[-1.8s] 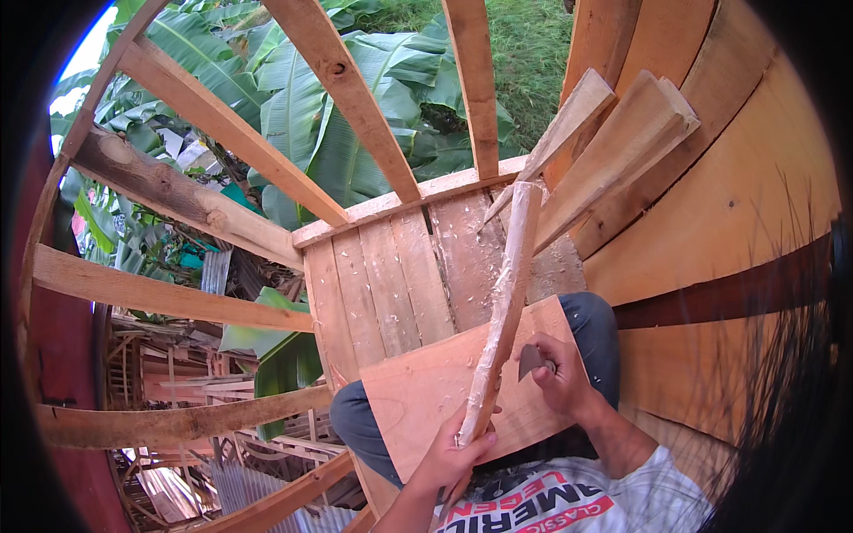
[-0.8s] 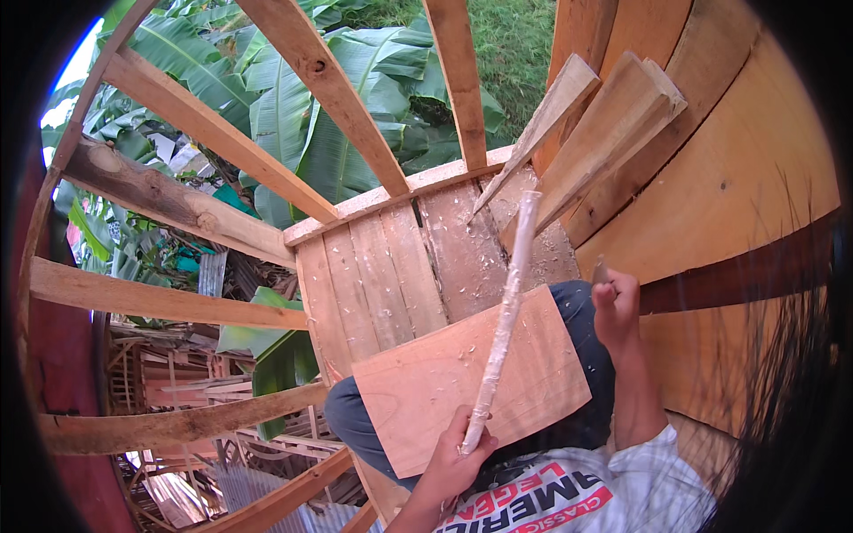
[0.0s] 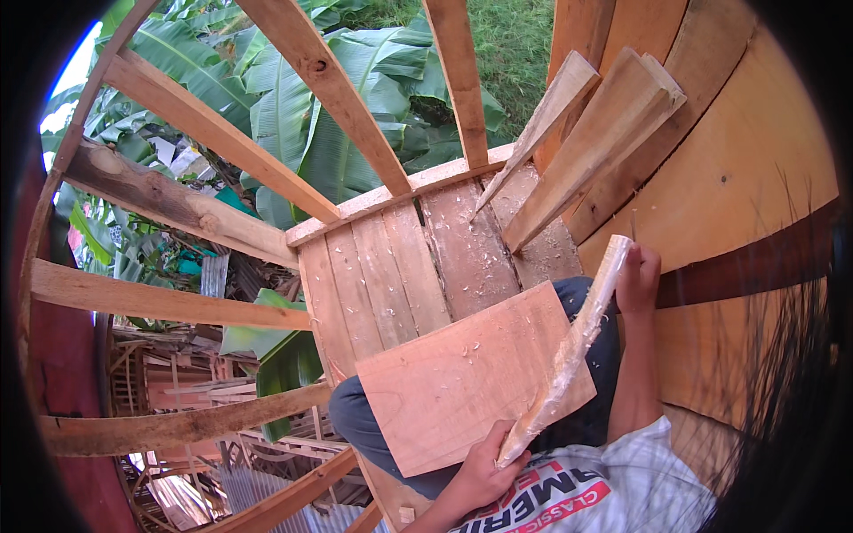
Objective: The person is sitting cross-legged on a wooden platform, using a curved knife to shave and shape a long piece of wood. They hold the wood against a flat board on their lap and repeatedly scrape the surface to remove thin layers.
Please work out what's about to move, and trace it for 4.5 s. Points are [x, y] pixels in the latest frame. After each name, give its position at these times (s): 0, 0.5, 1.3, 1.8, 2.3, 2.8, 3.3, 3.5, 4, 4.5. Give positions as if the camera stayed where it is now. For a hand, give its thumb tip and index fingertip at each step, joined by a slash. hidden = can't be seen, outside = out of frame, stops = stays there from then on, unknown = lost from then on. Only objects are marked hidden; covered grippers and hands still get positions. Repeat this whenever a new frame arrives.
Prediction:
long knotted wood piece: [570, 357] [501, 310] [516, 316] [498, 316] [492, 319] [323, 314] [359, 238] [374, 243] [388, 260] [392, 264]
curved knife: [538, 339] [549, 326] [560, 330] [538, 340] [553, 320] [577, 296] [596, 306] [607, 321] [615, 282] [620, 272]
left hand: [522, 449]/[517, 431] [492, 424]/[466, 397] [484, 415]/[473, 409] [477, 423]/[466, 425] [472, 427]/[465, 429] [346, 400]/[342, 396] [337, 284]/[329, 285] [361, 278]/[352, 279] [374, 289]/[366, 287] [379, 300]/[366, 289]
right hand: [617, 251]/[621, 276] [552, 332]/[550, 346] [519, 352]/[517, 355] [532, 359]/[579, 340] [545, 335]/[596, 322] [576, 308]/[579, 328] [574, 312]/[586, 328] [584, 320]/[595, 338] [589, 308]/[604, 325] [602, 296]/[611, 317]

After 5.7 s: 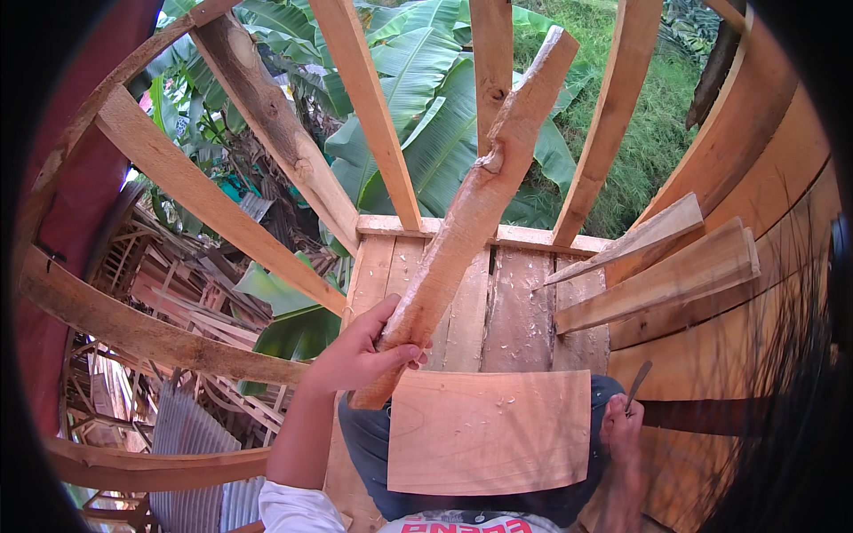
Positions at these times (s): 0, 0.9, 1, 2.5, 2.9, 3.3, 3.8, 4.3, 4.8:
long knotted wood piece: [469, 224] [589, 331] [587, 331] [563, 319] [578, 327] [581, 326] [571, 336] [572, 329] [580, 333]
curved knife: [636, 386] [623, 358] [622, 357] [534, 440] [556, 425] [582, 401] [578, 397] [540, 441] [576, 410]
left hand: [422, 351]/[425, 327] [496, 484]/[521, 461] [496, 486]/[521, 464] [503, 497]/[503, 474] [508, 505]/[510, 485] [512, 512]/[513, 490] [518, 506]/[516, 488] [511, 484]/[497, 462] [508, 479]/[494, 461]
right hand: [615, 394]/[608, 412] [556, 392]/[558, 390] [556, 392]/[557, 390] [527, 459]/[569, 442] [552, 433]/[601, 419] [568, 420]/[598, 416] [570, 402]/[602, 401] [531, 458]/[573, 441] [558, 432]/[593, 420]

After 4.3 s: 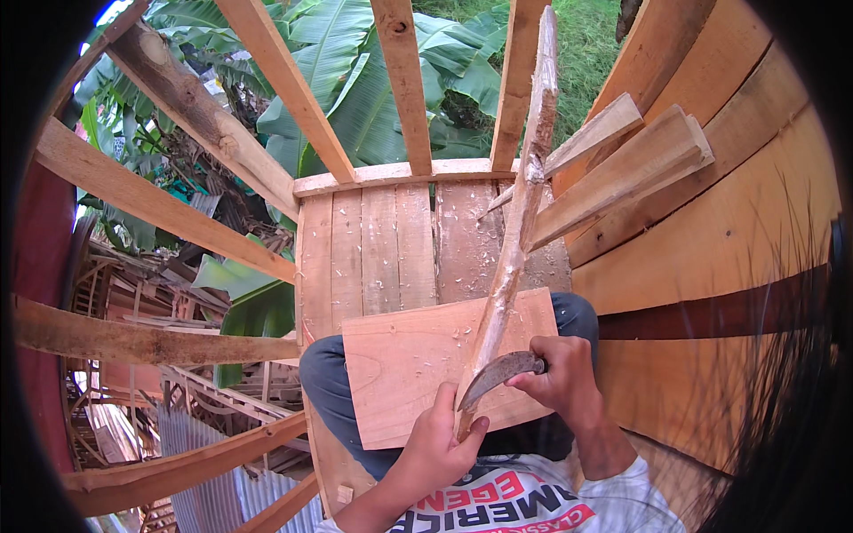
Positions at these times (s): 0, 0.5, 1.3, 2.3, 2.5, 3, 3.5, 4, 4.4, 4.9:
long knotted wood piece: [516, 243] [526, 245] [548, 264] [544, 268] [536, 267] [526, 263] [538, 268] [527, 253] [548, 269] [525, 257]
curved knife: [507, 368] [538, 328] [624, 266] [569, 284] [516, 366] [532, 354] [560, 345] [531, 353] [608, 295] [525, 363]
left hand: [484, 418]/[465, 396] [480, 414]/[462, 396] [487, 431]/[466, 412] [503, 431]/[485, 409] [502, 424]/[482, 403] [502, 403]/[462, 379] [504, 418]/[475, 399] [487, 427]/[472, 388] [494, 449]/[480, 407] [483, 423]/[454, 398]
right hand: [498, 386]/[543, 364] [521, 354]/[561, 338] [606, 277]/[619, 300] [547, 314]/[580, 318] [511, 372]/[559, 352] [505, 357]/[507, 322] [507, 361]/[506, 344] [523, 367]/[556, 358] [596, 307]/[601, 325] [518, 378]/[563, 366]

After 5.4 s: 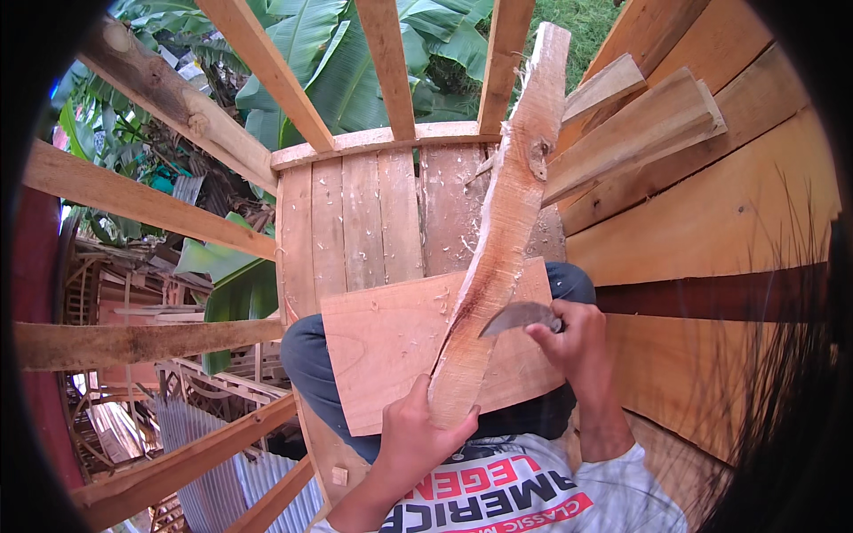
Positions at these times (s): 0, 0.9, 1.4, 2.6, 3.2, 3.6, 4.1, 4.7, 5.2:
long knotted wood piece: [504, 237] [526, 234] [545, 246] [500, 235] [485, 234] [459, 234] [526, 260] [519, 254] [546, 232]
curved knife: [525, 314] [520, 336] [555, 311] [498, 343] [489, 330] [537, 329] [599, 267] [568, 302] [533, 345]
left hand: [469, 412]/[442, 376] [475, 405]/[450, 374] [483, 419]/[498, 405] [501, 415]/[508, 380] [492, 417]/[500, 374] [478, 413]/[484, 371] [504, 445]/[521, 404] [508, 430]/[517, 396] [507, 419]/[499, 387]
right hand: [513, 335]/[554, 330] [496, 348]/[496, 339] [499, 338]/[500, 318] [487, 362]/[536, 337] [480, 344]/[531, 321] [529, 345]/[565, 336] [578, 276]/[585, 289] [563, 311]/[588, 316] [521, 362]/[556, 347]

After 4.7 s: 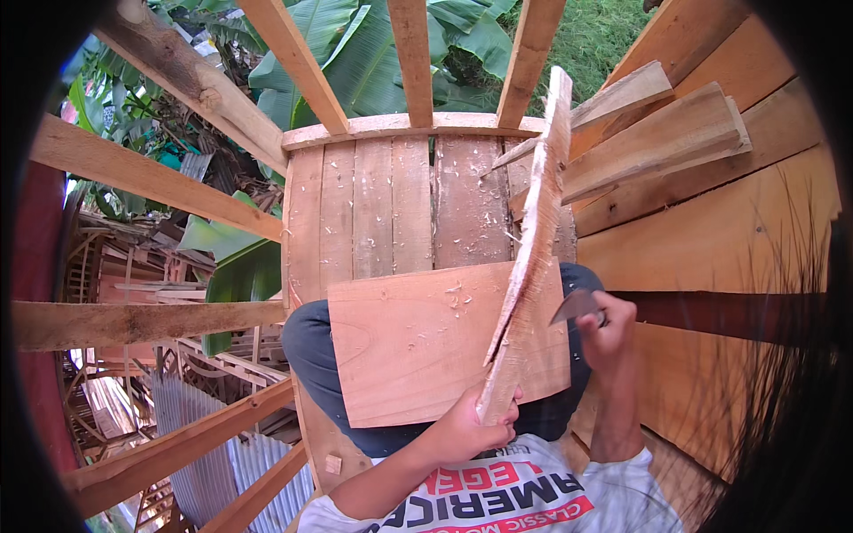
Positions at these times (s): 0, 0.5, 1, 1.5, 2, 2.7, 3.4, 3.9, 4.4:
long knotted wood piece: [534, 253] [563, 233] [568, 241] [552, 238] [523, 235] [534, 240] [547, 235] [541, 236] [550, 265]
curved knife: [580, 305] [542, 347] [546, 342] [542, 322] [514, 338] [539, 342] [530, 343] [550, 333] [606, 251]
left hand: [511, 432]/[522, 397] [511, 420]/[505, 387] [502, 429]/[498, 390] [503, 435]/[500, 398] [481, 440]/[480, 402] [473, 438]/[466, 401] [474, 434]/[459, 401] [471, 426]/[452, 396] [476, 444]/[455, 412]
right hand: [576, 315]/[598, 320] [530, 364]/[564, 350] [536, 362]/[588, 335] [530, 335]/[589, 317] [502, 352]/[552, 340] [522, 360]/[565, 340] [521, 358]/[562, 339] [542, 342]/[574, 334] [590, 269]/[603, 289]

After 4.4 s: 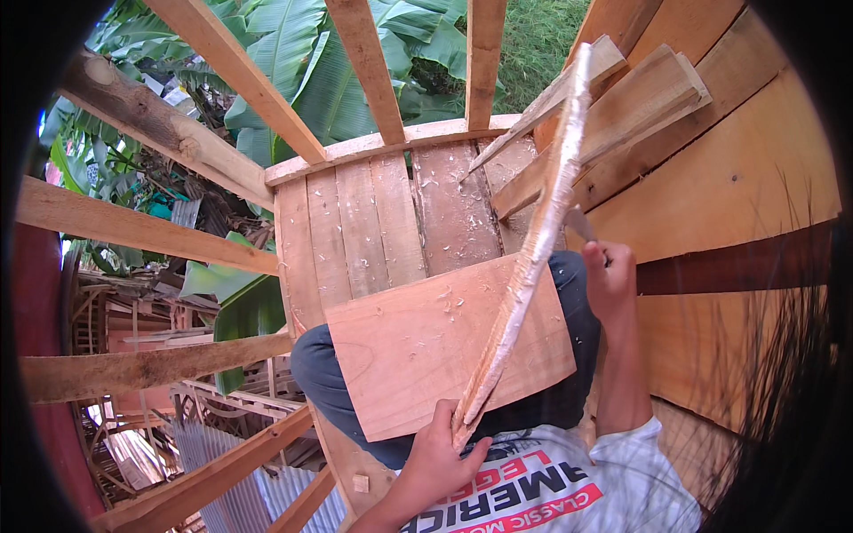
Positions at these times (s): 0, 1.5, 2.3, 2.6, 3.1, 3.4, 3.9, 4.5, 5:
long knotted wood piece: [534, 256] [531, 239] [489, 232] [482, 239] [469, 236] [482, 238] [447, 227] [469, 225] [473, 222]
curved knife: [586, 233] [537, 311] [508, 325] [517, 305] [513, 297] [503, 312] [478, 346] [489, 332] [522, 309]
left hand: [490, 440]/[465, 413] [460, 408]/[424, 385] [462, 407]/[429, 383] [459, 422]/[424, 401] [470, 430]/[437, 404] [468, 431]/[436, 403] [439, 435]/[417, 401] [450, 435]/[426, 400] [460, 425]/[432, 390]
right hand: [571, 253]/[591, 270] [503, 330]/[510, 307] [505, 342]/[539, 333] [514, 323]/[560, 309] [506, 318]/[553, 308] [500, 330]/[541, 318] [531, 385]/[513, 381] [539, 357]/[525, 356] [550, 357]/[542, 342]

